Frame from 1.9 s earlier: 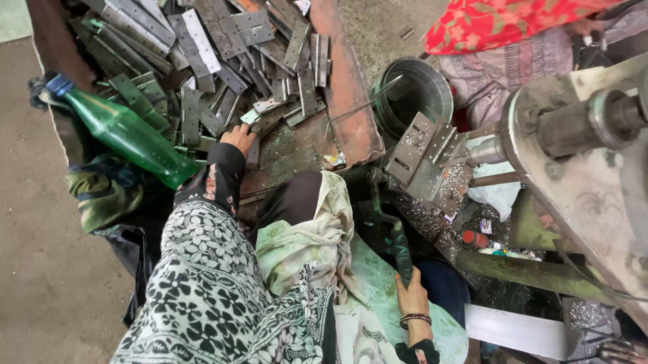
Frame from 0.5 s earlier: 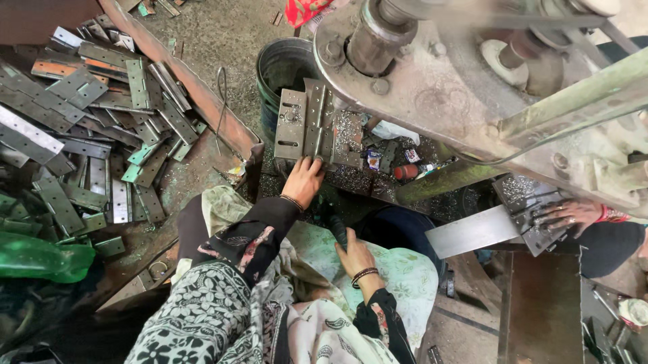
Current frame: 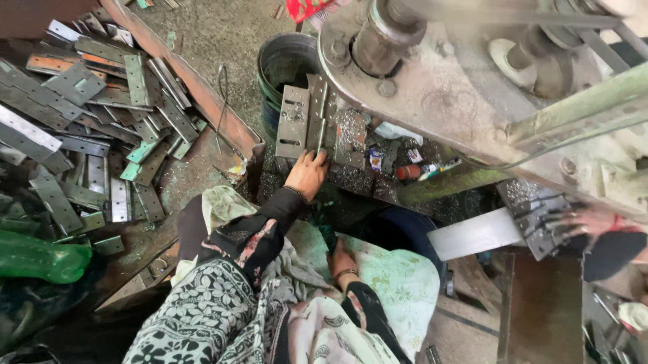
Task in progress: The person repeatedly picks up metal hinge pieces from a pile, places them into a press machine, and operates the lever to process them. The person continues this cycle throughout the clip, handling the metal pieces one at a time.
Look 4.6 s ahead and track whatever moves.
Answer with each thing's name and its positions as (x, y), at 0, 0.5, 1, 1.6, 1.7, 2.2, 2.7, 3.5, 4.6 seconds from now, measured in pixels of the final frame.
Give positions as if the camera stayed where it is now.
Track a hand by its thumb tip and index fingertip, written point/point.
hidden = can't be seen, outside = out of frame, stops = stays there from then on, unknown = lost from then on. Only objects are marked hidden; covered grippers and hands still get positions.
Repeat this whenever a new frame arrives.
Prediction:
press lever with dark green grip: (329, 235) (334, 237) (341, 228) (341, 232) (336, 234) (341, 229) (337, 234) stops
steel hinge with pale end: (320, 138) (322, 128) (321, 128) (325, 121) (327, 118) (326, 117) (327, 115) (323, 105) (332, 159)
left hand: (324, 172)/(324, 162) (319, 156)/(312, 156) (320, 159)/(314, 156) (319, 147)/(315, 146) (321, 142)/(319, 140) (320, 143)/(318, 140) (320, 136)/(317, 134) (318, 124)/(314, 122) (309, 153)/(312, 142)
right hand: (325, 249)/(339, 233) (334, 251)/(347, 235) (341, 248)/(354, 233) (341, 252)/(352, 236) (337, 251)/(349, 235) (343, 250)/(354, 235) (336, 253)/(348, 237) (332, 253)/(345, 235) (346, 176)/(351, 171)

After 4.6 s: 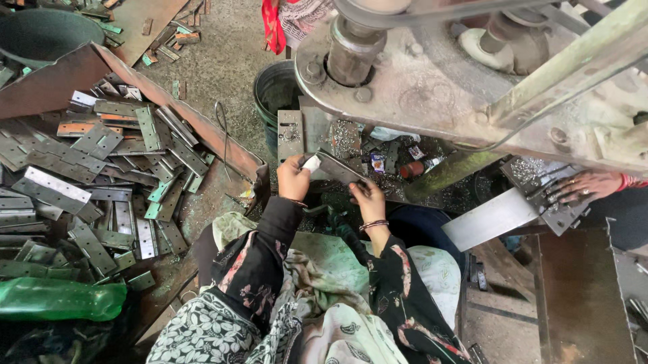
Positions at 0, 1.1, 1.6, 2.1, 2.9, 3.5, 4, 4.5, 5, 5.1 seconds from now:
press lever with dark green grip: (350, 240) (344, 242) (349, 239) (354, 236) (350, 242) (353, 236) (362, 219) stops
steel hinge with pale end: (334, 169) (320, 153) (319, 142) (321, 133) (317, 120) stops
left hand: (312, 166)/(313, 156) (320, 183)/(315, 175) (324, 166)/(314, 163) (322, 158)/(318, 155) (318, 138)/(314, 135) (308, 155)/(300, 149) (197, 223)/(177, 222) (191, 233)/(170, 221) (191, 228)/(171, 220) (193, 228)/(169, 219)
right hand: (351, 182)/(355, 177) (343, 256)/(356, 238) (351, 258)/(361, 237) (357, 257)/(366, 241) (350, 257)/(361, 237) (355, 250)/(364, 231) (377, 242)/(383, 225) stops

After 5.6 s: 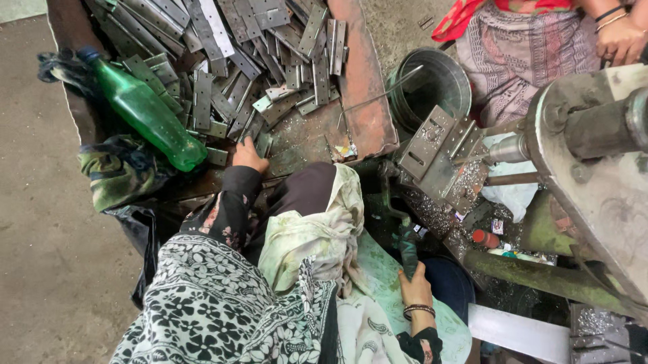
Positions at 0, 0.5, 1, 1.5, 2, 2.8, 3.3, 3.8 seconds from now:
press lever with dark green grip: (407, 247) (401, 245) (394, 248) (393, 248) (378, 248) (386, 250) (377, 250) (373, 250)
steel hinge with white end: (249, 127) (275, 131) (423, 173) (436, 166) (440, 162) (443, 154) (451, 147) (456, 136)
left hand: (263, 156)/(249, 133) (266, 125)/(255, 100) (403, 164)/(411, 138) (405, 193)/(399, 183) (409, 188)/(403, 178) (415, 170)/(414, 165) (426, 159)/(423, 151) (429, 152)/(425, 146)
right hand: (401, 271)/(415, 263) (393, 268)/(408, 259) (381, 263)/(399, 257) (379, 263)/(396, 259) (364, 257)/(383, 250) (374, 266)/(393, 257) (365, 260)/(383, 254) (359, 259)/(381, 251)

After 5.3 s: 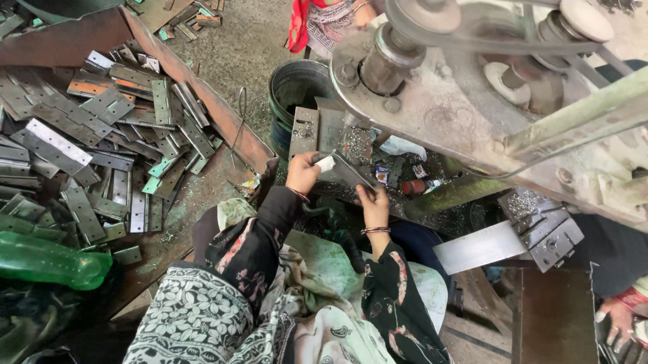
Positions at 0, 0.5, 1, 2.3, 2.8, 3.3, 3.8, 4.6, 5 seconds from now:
press lever with dark green grip: (347, 241) (347, 241) (338, 248) (337, 248) (338, 247) (352, 234) (359, 234) (348, 234) (342, 237)
steel hinge with white end: (346, 171) (329, 163) (330, 154) (333, 133) (334, 122) stops
steel hinge with mint-green end: (166, 179) (166, 179) (166, 179) (166, 179) (166, 179) (166, 179) (170, 179) (181, 208) (181, 183)
left hand: (324, 165)/(329, 155) (328, 197)/(320, 182) (328, 187)/(321, 177) (326, 159)/(324, 152) (327, 144)/(321, 140) (254, 161)/(253, 144) (166, 178)/(137, 189) (172, 210)/(159, 212) (168, 192)/(164, 178)
right hand: (358, 183)/(364, 174) (334, 200)/(334, 178) (334, 264)/(348, 244) (334, 264)/(347, 245) (335, 258)/(348, 237) (360, 256)/(369, 239) (369, 259)/(376, 241) (356, 259)/(364, 240) (345, 260)/(355, 240)

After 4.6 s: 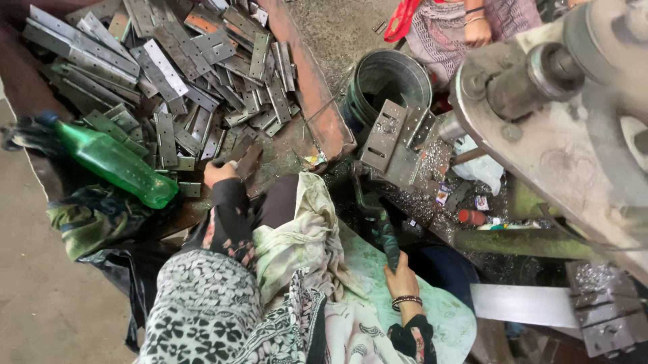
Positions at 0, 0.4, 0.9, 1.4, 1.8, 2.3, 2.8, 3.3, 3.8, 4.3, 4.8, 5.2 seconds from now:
press lever with dark green grip: (387, 240) (378, 239) (376, 244) (370, 250) (371, 248) (371, 251) (372, 251) (385, 246) (368, 251) (373, 250) (380, 248) (374, 252)
steel hinge with white end: (417, 127) (417, 127) (417, 127) (415, 126) (417, 119) (419, 113) (420, 107) hidden hidden hidden hidden hidden
steel hinge with mint-green end: (243, 161) (260, 140) (400, 167) (401, 157) (402, 154) (406, 146) (405, 144) (401, 152) (405, 145) (411, 134) stops
left hand: (233, 159)/(221, 157) (241, 143)/(242, 129) (379, 200)/(389, 195) (381, 179)/(376, 174) (384, 181)/(380, 169) (392, 169)/(383, 163) (391, 176)/(385, 170) (394, 185)/(386, 179) (387, 176)/(382, 173) (394, 159)/(389, 158) (392, 168)/(385, 162) (391, 169)/(387, 160)
right hand: (385, 266)/(399, 251) (375, 262)/(390, 247) (371, 262)/(387, 247) (363, 265)/(380, 250) (363, 262)/(382, 248) (363, 261)/(381, 251) (366, 266)/(386, 251) (379, 264)/(396, 252) (359, 261)/(376, 250) (367, 264)/(386, 249) (373, 268)/(388, 256) (368, 265)/(387, 252)

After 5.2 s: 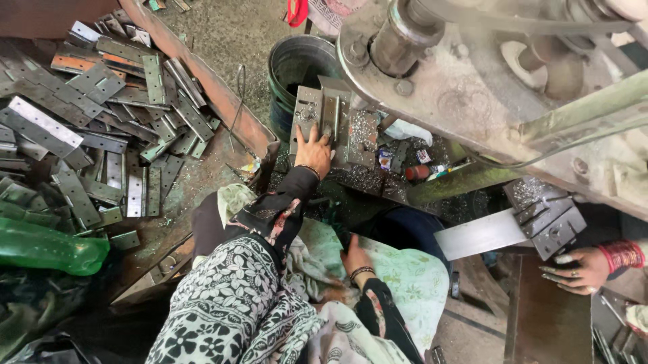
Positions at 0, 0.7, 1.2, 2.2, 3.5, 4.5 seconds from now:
steel hinge with mint-green end: (336, 116) (336, 117) (335, 108) (335, 105) (328, 131) (344, 158)
left hand: (330, 152)/(325, 144) (329, 151)/(326, 144) (330, 139)/(325, 134) (328, 136)/(325, 130) (320, 165)/(315, 167) (324, 149)/(329, 138)
right hand: (341, 249)/(355, 231) (336, 249)/(351, 230) (350, 248)/(361, 231) (338, 253)/(350, 237) (344, 247)/(354, 233) (360, 173)/(363, 168)

